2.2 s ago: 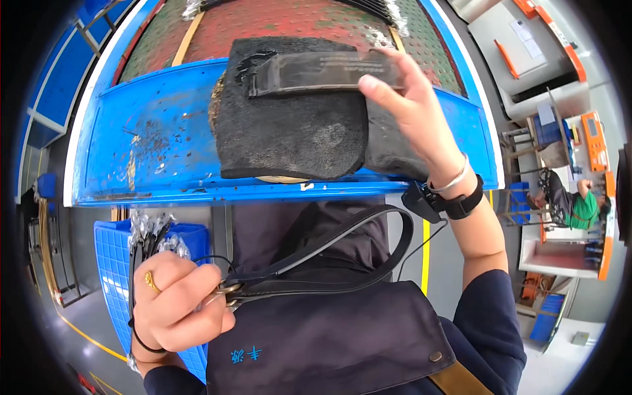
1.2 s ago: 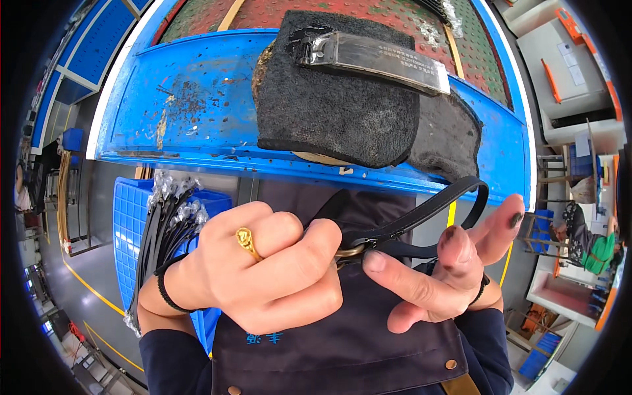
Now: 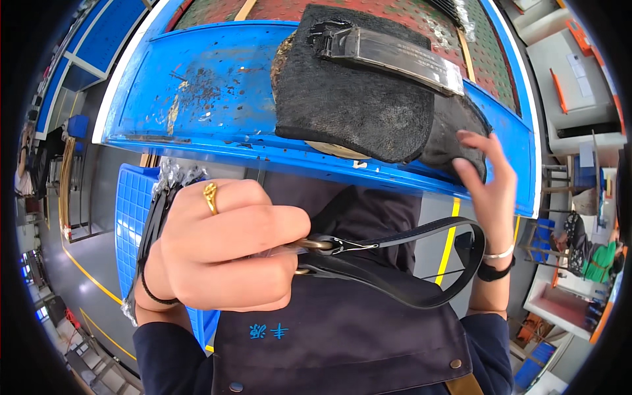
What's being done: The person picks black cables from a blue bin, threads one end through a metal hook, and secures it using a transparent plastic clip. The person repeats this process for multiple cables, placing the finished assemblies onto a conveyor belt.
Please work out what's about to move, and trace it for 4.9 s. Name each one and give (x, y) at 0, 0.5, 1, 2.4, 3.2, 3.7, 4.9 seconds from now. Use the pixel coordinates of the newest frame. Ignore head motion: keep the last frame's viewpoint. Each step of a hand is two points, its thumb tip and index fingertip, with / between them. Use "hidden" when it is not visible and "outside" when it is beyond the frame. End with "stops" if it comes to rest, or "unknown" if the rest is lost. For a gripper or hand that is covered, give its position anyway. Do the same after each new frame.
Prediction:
black leather strap with metal rings: (477, 237) (447, 308) (464, 234) outside hidden (483, 13) (466, 30)
clear plastic edge-paint applicator box: (397, 57) (397, 57) (397, 57) (397, 57) (419, 68) (494, 189) (488, 195)
left hand: (285, 259)/(273, 257) (294, 264)/(289, 261) (289, 263)/(274, 260) (168, 155)/(175, 142) (164, 146)/(157, 132) (262, 193)/(282, 169) (275, 203)/(295, 178)
right hand: (462, 161)/(468, 144) (399, 258)/(386, 266) (460, 162)/(459, 152) (446, 168)/(452, 145) (466, 116)/(484, 83) (580, 236)/(571, 137) (568, 244)/(575, 146)

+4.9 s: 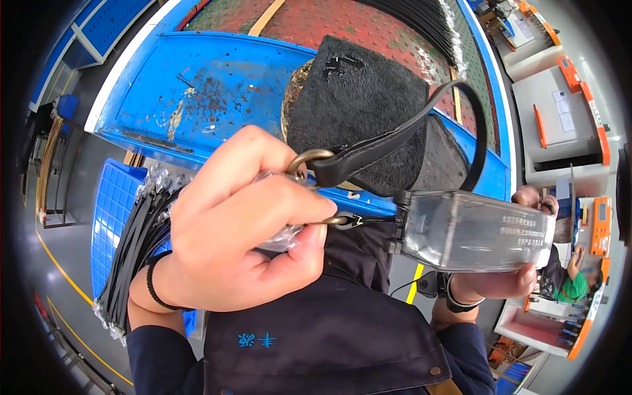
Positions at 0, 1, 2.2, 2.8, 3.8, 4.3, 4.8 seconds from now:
black leather strap with metal rings: (475, 104) (476, 16) (518, 26) (505, 9) (492, 130) (522, 77) (527, 125)
clear plastic edge-paint applicator box: (472, 231) (574, 196) (413, 111) stops
left hand: (293, 228)/(319, 208) (242, 165)/(237, 148) (321, 241)/(330, 240) (317, 236)/(323, 236) (320, 286)/(301, 264) (296, 260)/(305, 255) (316, 269)/(328, 268)
right hand: (535, 267)/(547, 188) (573, 243)/(572, 180) (368, 290)/(363, 261) (399, 305)/(401, 255) (397, 308)/(395, 269) (439, 219)/(438, 210) (419, 328)/(405, 255)

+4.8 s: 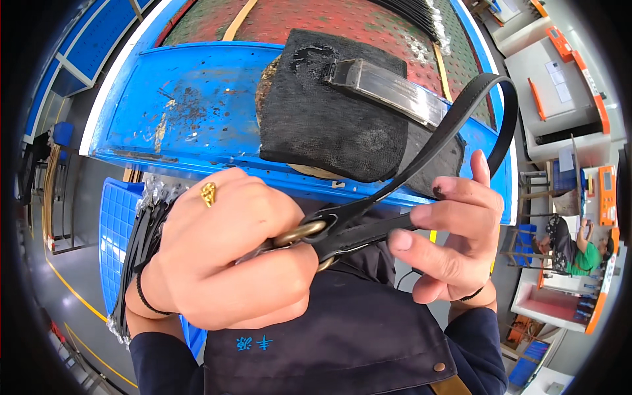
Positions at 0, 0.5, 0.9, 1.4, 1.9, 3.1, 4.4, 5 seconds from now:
black leather strap with metal rings: (505, 82) (489, 70) (467, 53) (483, 186) (423, 194) (443, 195) (424, 296) (428, 291)
clear plastic edge-paint applicator box: (391, 91) (391, 91) (391, 91) (391, 91) (391, 91) (391, 91) (437, 227) (440, 228)
left hand: (291, 263)/(296, 262) (282, 259)/(281, 252) (282, 256)/(264, 239) (308, 197)/(324, 228) (308, 283)/(289, 177) (244, 250)/(240, 237) (270, 289)/(271, 266) (267, 281)/(269, 259)
right hand: (408, 321)/(388, 243) (471, 302)/(455, 222) (423, 195)/(424, 172) (409, 228)/(436, 190) (406, 220)/(414, 191) (437, 110)/(457, 73) (520, 247)/(513, 152) (516, 264)/(529, 168)

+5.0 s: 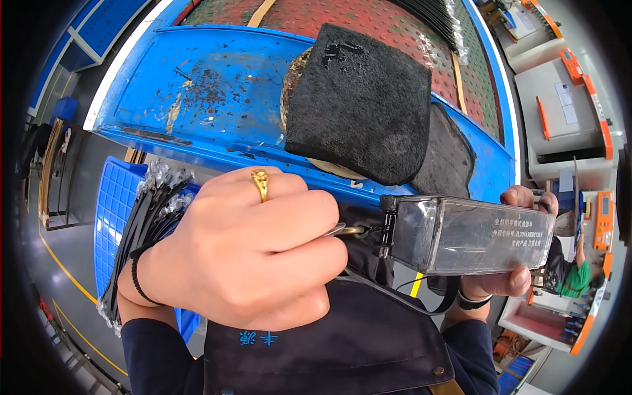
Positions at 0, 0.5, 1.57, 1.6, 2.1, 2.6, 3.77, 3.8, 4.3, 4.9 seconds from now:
black leather strap with metal rings: (450, 294) (438, 301) (458, 297) (459, 295) (472, 210) (513, 186) (494, 176) (492, 176) (473, 206) (457, 250)
clear plastic edge-paint applicator box: (466, 235) (477, 243) (494, 238) (508, 236) (420, 76) (412, 77) stops
left hand: (288, 278)/(295, 256) (305, 281)/(285, 268) (320, 291)/(274, 266) (319, 293)/(272, 266) (218, 254)/(213, 233) (279, 242)/(268, 211) (328, 250)/(331, 239) (327, 250)/(331, 239) (292, 244)/(303, 230) (272, 257)/(293, 238)
right hand: (525, 274)/(539, 187) (543, 286)/(548, 178) (555, 271)/(555, 184) (561, 270)/(559, 185) (456, 93)/(458, 72) (429, 206)/(431, 194) (389, 330)/(389, 241) (388, 327)/(389, 237) (506, 196)/(486, 154) (405, 309)/(396, 242)

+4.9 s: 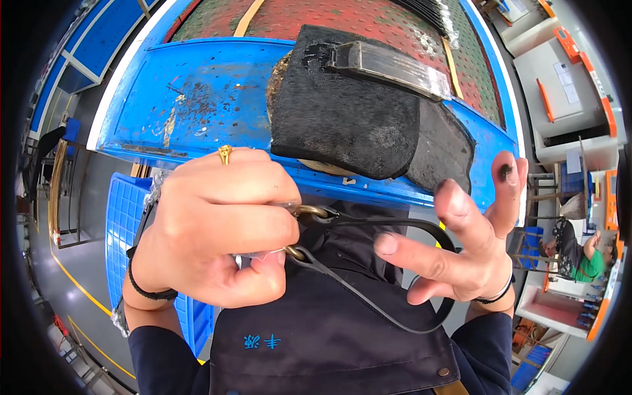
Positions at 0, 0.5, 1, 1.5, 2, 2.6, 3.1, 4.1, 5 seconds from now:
black leather strap with metal rings: (446, 242) (446, 252) (435, 305) (437, 306) (392, 54) outside outside (455, 90) (435, 93)
clear plastic edge-paint applicator box: (393, 67) (393, 67) (393, 67) (393, 67) (393, 67) (393, 67) (392, 70) (471, 222) (457, 223)
left hand: (259, 256)/(276, 237) (256, 260)/(263, 245) (289, 270)/(274, 259) (284, 274)/(279, 261) (212, 178)/(214, 158) (148, 155)/(154, 146) (122, 164)/(130, 155) (291, 234)/(321, 210) (279, 231)/(306, 207)
right hand: (400, 305)/(385, 236) (484, 197)/(456, 159) (452, 305)/(405, 240) (421, 317)/(383, 243) (435, 185)/(440, 168) (460, 148)/(473, 110) (428, 120)/(443, 83) (553, 256)/(544, 156) (533, 281)/(548, 164)

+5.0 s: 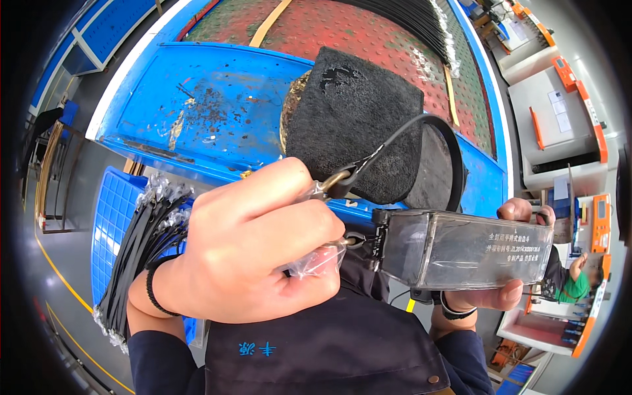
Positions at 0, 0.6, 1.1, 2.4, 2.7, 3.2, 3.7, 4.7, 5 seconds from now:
black leather strap with metal rings: (449, 136) (481, 115) (464, 120) (406, 23) (478, 26) (495, 37) (490, 35) (464, 126) (460, 78)
clear plastic edge-paint applicator box: (462, 249) (463, 247) (467, 249) (401, 125) stops
left hand: (296, 248)/(328, 228) (307, 258)/(333, 240) (283, 255)/(314, 228) (245, 212)/(217, 204) (310, 238)/(308, 233) (338, 260)/(334, 261) (322, 247)/(331, 250) (323, 285)/(301, 261) (303, 272)/(297, 250)
right hand: (518, 296)/(536, 197) (529, 269)/(530, 182) (537, 274)/(535, 187) (454, 192)/(468, 167) (427, 230)/(423, 221) (355, 298)/(359, 260) (393, 329)/(381, 281) (386, 313)/(385, 262) (458, 289)/(447, 249)

